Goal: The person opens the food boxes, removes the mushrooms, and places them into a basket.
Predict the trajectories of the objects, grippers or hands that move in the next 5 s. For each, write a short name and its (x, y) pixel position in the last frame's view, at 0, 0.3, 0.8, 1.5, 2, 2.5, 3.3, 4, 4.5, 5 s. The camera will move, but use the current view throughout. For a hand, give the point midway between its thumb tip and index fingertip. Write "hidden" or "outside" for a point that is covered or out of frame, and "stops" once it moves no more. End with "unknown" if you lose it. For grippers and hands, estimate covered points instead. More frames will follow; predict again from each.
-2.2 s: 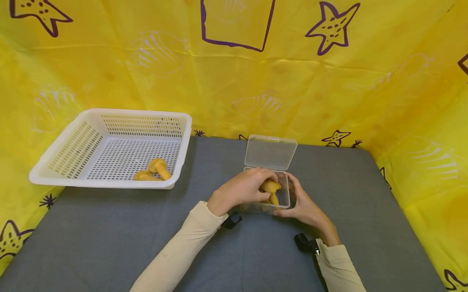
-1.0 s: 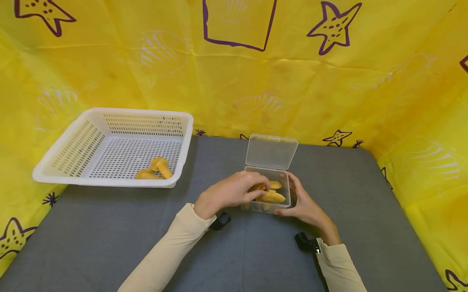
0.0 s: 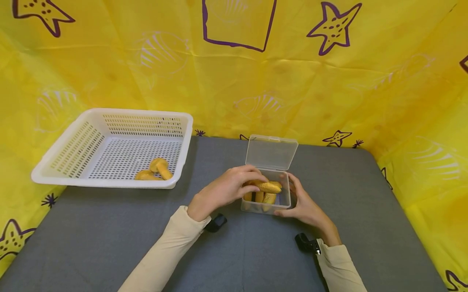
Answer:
yellow mushroom: (266, 187) (256, 176) (233, 164) (203, 154) (179, 149) (169, 149) (163, 153) (163, 156) (165, 155) (168, 153)
left hand: (262, 188) (251, 177) (229, 166) (199, 157) (175, 152) (163, 150) (154, 152) (155, 153) (157, 152) (158, 151)

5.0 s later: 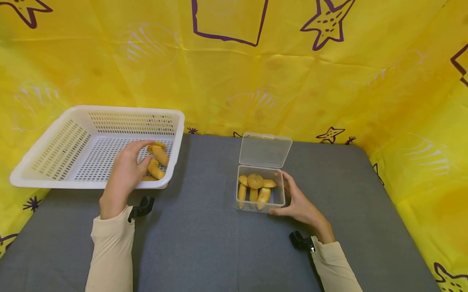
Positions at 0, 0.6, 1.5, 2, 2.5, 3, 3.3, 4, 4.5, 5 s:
yellow mushroom: (254, 187) (254, 187) (254, 187) (254, 187) (254, 187) (254, 187) (255, 187) (254, 190) (252, 189) (245, 187)
left hand: (147, 150) (165, 151) (200, 163) (226, 174) (251, 179) (260, 182) (259, 186) (257, 193) (257, 189) (247, 187)

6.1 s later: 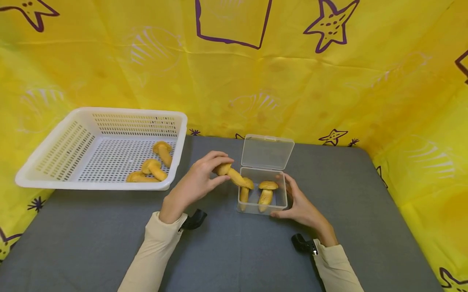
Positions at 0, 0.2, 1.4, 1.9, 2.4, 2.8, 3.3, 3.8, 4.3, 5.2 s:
yellow mushroom: (231, 174) (219, 166) (152, 152) (152, 157) (165, 163) stops
left hand: (230, 171) (216, 164) (144, 148) (144, 154) (145, 152) (155, 151) (178, 152) (207, 161) (236, 175) (269, 189)

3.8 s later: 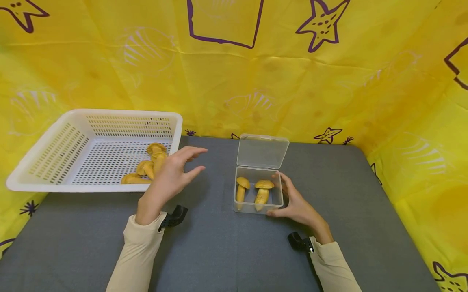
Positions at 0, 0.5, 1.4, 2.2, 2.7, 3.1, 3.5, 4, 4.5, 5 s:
yellow mushroom: (263, 194) (263, 194) (263, 194) (263, 194) (263, 195) (265, 194) (261, 194) (252, 185) (241, 179) (240, 178)
left hand: (202, 161) (231, 175) (265, 188) (266, 190) (269, 193) (268, 196) (264, 197) (256, 188) (240, 178) (236, 181)

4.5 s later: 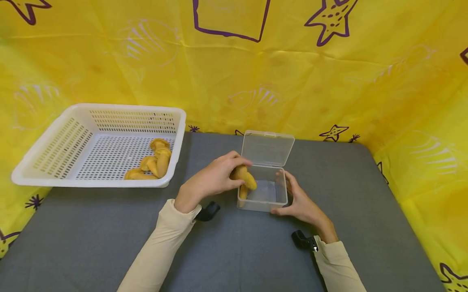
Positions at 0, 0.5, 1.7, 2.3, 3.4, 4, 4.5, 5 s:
yellow mushroom: (245, 177) (244, 175) (162, 149) (147, 148) (133, 155) stops
left hand: (245, 175) (240, 178) (158, 152) (141, 151) (132, 152) (146, 150) (167, 151) (188, 158)

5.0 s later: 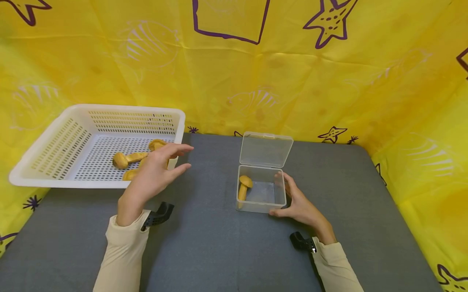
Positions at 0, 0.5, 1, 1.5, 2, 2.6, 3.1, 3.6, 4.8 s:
left hand: (187, 159) (211, 169) (231, 178) (250, 179) (254, 184) (249, 183) (253, 182) (257, 179) (245, 179)

